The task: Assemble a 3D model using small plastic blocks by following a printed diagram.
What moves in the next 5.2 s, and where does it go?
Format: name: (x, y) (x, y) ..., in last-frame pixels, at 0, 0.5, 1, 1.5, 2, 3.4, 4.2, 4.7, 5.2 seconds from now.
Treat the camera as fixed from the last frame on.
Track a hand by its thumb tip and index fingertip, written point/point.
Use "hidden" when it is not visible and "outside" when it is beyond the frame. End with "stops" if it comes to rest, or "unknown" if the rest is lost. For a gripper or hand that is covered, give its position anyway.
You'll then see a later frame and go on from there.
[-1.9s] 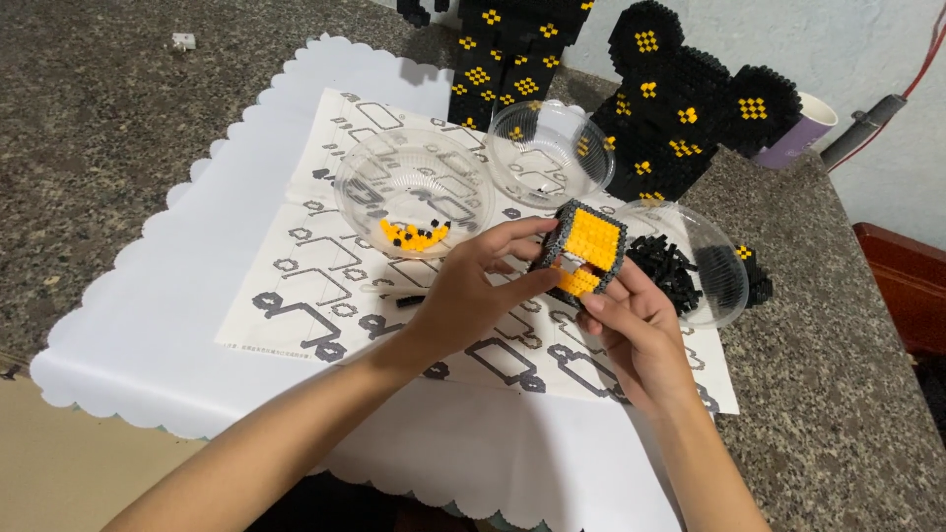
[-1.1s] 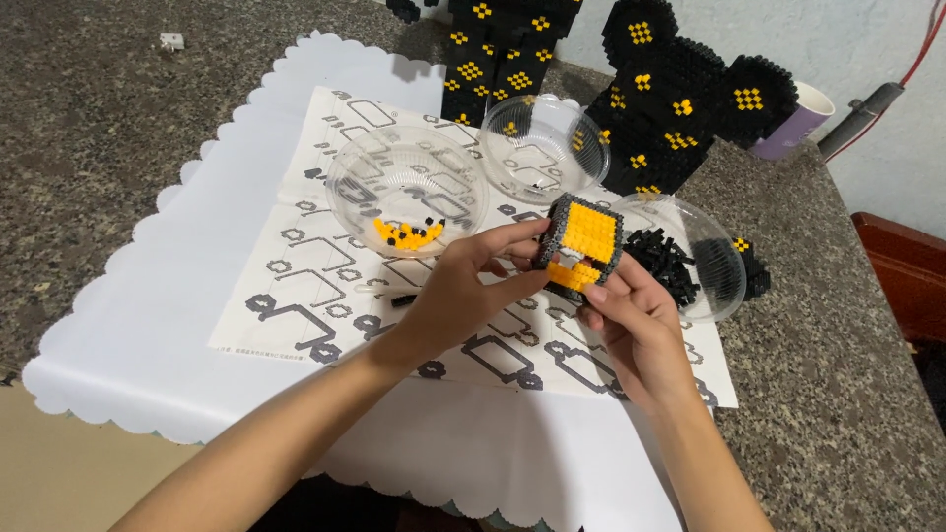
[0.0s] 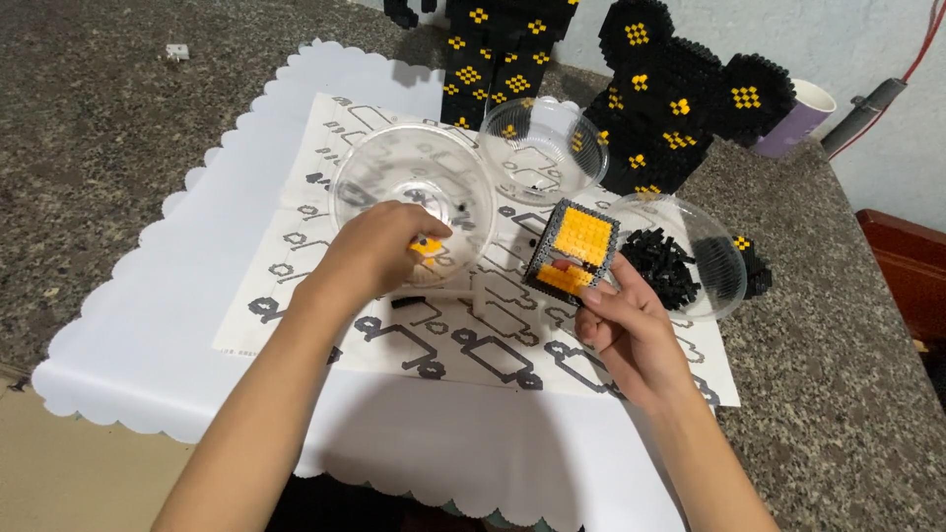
black and yellow block model: (573, 251) (578, 248) (578, 244) (567, 249) (562, 253) stops
left hand: (414, 259)/(440, 237) (419, 247)/(428, 238) (446, 207)/(446, 208) (540, 272)/(563, 268) (536, 281)/(553, 277) (532, 275)/(547, 268) stops
right hand: (589, 298)/(585, 251) (599, 296)/(595, 253) (595, 293)/(591, 246) (574, 298)/(573, 247) (573, 296)/(566, 251) stops

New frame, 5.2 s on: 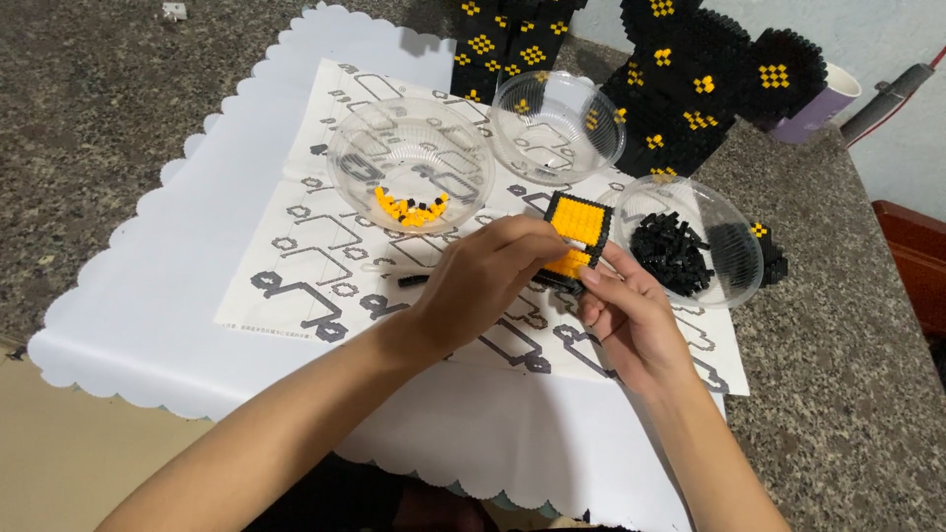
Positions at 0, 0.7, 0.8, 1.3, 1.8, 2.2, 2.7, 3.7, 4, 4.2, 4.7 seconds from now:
left hand: (551, 258)/(566, 246) (549, 257)/(562, 253) (549, 258)/(561, 254) (546, 252)/(560, 251) (549, 258)/(560, 252) (546, 258)/(559, 256) (555, 242)/(564, 222) (557, 258)/(545, 208) (554, 260)/(545, 206) (554, 261)/(546, 206) (556, 254)/(552, 202)

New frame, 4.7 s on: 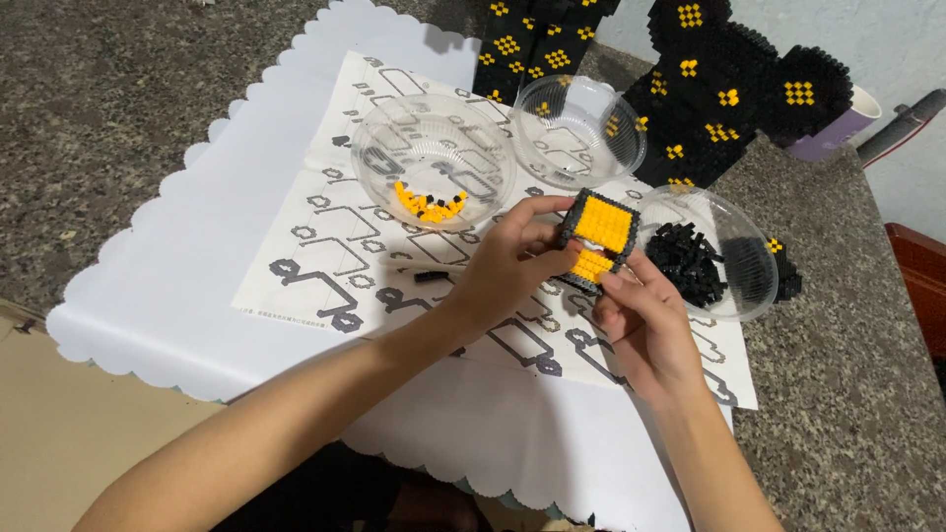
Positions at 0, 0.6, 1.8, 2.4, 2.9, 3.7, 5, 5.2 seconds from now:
black and yellow block model: (597, 241) (600, 244) (608, 243) (594, 252) (588, 255) (582, 259) (591, 251) (592, 251)
clear plastic bowl of yellow and black blocks: (433, 163) (433, 163) (445, 165) (460, 163) (460, 163) (460, 163) (452, 169) (447, 172)
left hand: (579, 255)/(576, 204) (582, 266)/(580, 208) (441, 214)/(458, 211) (567, 238)/(587, 232) (577, 246)/(598, 249) (581, 263)/(593, 254) (439, 226)/(469, 214) (451, 226)/(459, 227)
right hand: (610, 283)/(607, 243) (608, 277)/(602, 234) (615, 282)/(615, 243) (605, 285)/(599, 246) (603, 285)/(595, 249) stops

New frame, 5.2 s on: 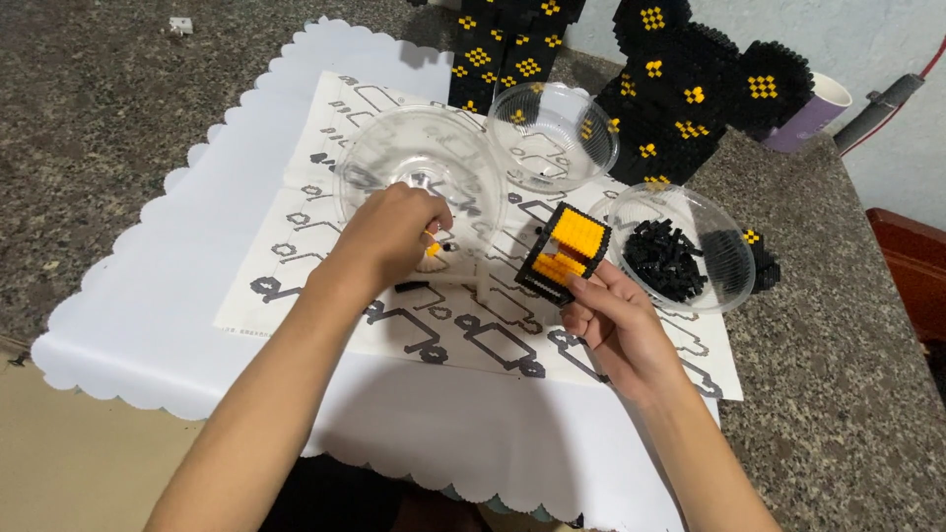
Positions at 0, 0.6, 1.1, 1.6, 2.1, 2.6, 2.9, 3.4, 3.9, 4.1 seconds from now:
black and yellow block model: (565, 254) (566, 255) (584, 244) (588, 242) (581, 242) (569, 254) (568, 261) (585, 243) stops
clear plastic bowl of yellow and black blocks: (420, 185) (420, 175) (419, 176) (410, 164) stops
left hand: (428, 237)/(436, 238) (523, 231)/(530, 228) (522, 249)/(522, 249) (524, 256)/(514, 252) (517, 212)/(528, 211) (547, 247)/(554, 236) (540, 244)/(542, 234) (539, 241)/(537, 236) (538, 246)/(539, 238) (539, 250)/(538, 243)
right hand: (575, 283)/(564, 256) (573, 285)/(563, 257) (592, 273)/(584, 248) (593, 274)/(586, 254) (581, 273)/(574, 246) (579, 275)/(571, 249) (591, 273)/(583, 265) (552, 290)/(583, 238) (556, 291)/(578, 246) (562, 292)/(583, 250)

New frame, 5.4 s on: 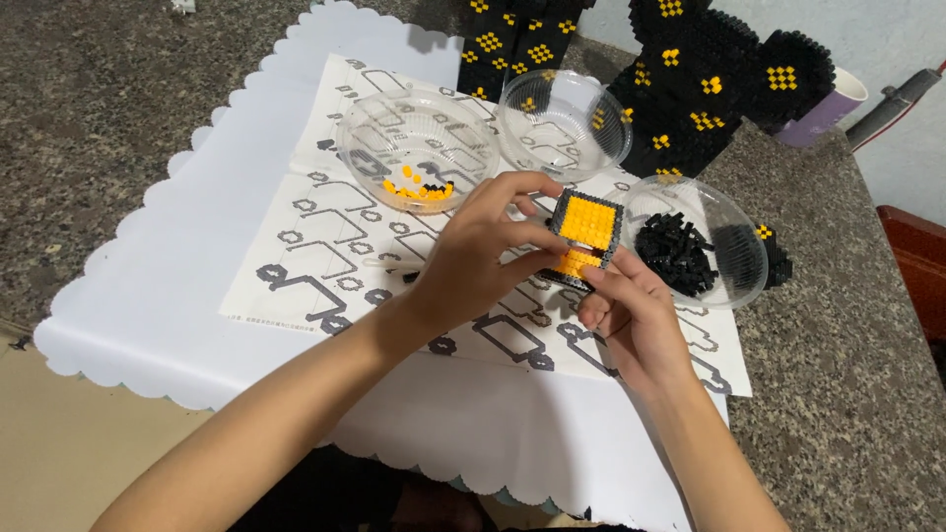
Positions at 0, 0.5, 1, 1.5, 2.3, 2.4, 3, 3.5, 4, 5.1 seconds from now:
left hand: (563, 252)/(559, 249) (562, 257)/(561, 250) (559, 256)/(560, 252) (556, 256)/(557, 252) (561, 257)/(564, 249) (552, 249)/(558, 242) (564, 258)/(549, 213) (563, 257)/(552, 212) (562, 255)/(551, 212) (400, 216)/(428, 182)

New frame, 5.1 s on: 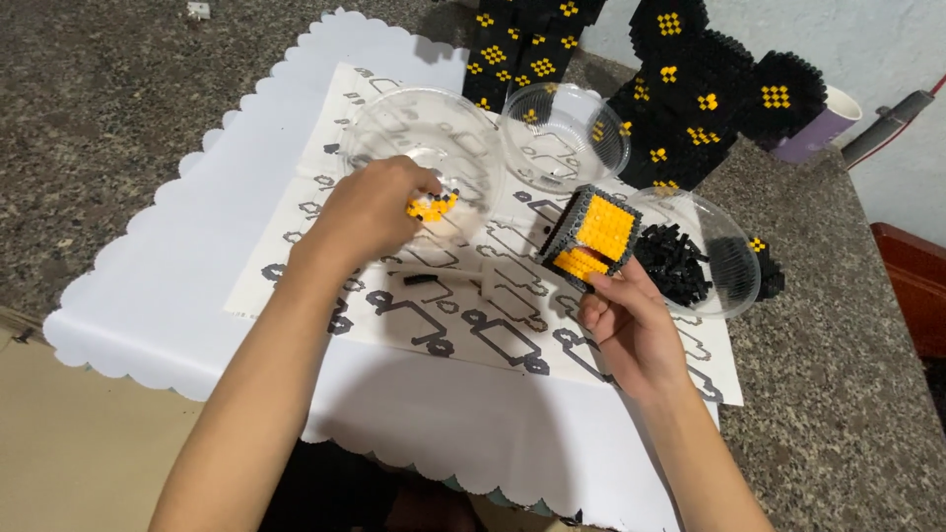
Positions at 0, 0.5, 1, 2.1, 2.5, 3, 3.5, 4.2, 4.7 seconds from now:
black and yellow block model: (591, 241) (590, 242) (590, 241) (587, 245) (584, 246) (585, 244) (582, 247) stops
clear plastic bowl of yellow and black blocks: (421, 166) (426, 171) (429, 169) (456, 173) stops
left hand: (405, 223)/(433, 191) (416, 225)/(433, 209) (404, 216)/(433, 212) (534, 220)/(535, 228) (553, 254)/(570, 243) (553, 252)/(572, 254) (541, 250)/(555, 254) (544, 257)/(551, 257) (543, 261)/(550, 259)
right hand: (603, 289)/(598, 251) (596, 283)/(592, 244) (601, 287)/(595, 251) (599, 288)/(591, 247) (597, 289)/(590, 250) (598, 288)/(591, 259) (593, 283)/(588, 254) (585, 285)/(575, 248) (588, 285)/(578, 245)

